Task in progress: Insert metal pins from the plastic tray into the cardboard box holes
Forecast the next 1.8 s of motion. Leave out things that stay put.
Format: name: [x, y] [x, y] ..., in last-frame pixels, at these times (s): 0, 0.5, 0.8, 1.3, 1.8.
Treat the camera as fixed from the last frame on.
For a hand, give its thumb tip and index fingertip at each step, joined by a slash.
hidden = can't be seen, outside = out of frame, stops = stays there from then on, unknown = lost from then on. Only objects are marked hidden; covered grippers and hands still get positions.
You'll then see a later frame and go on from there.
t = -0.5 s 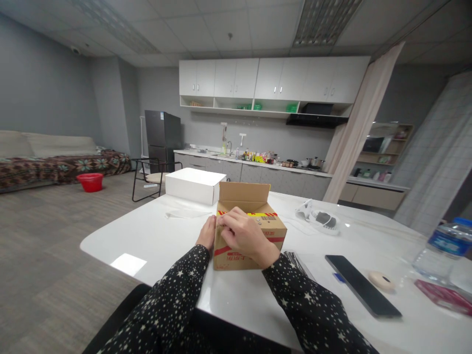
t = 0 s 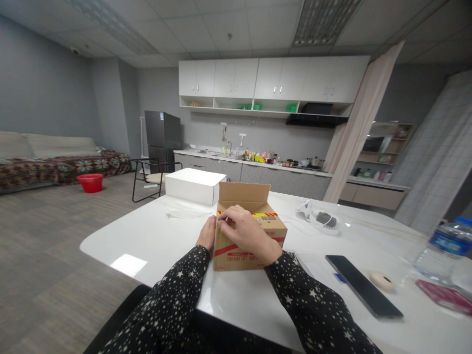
right hand: [222, 221]/[218, 224] [223, 219]/[221, 225] [222, 219]/[220, 224] [223, 218]/[221, 222] [229, 232]/[221, 231]

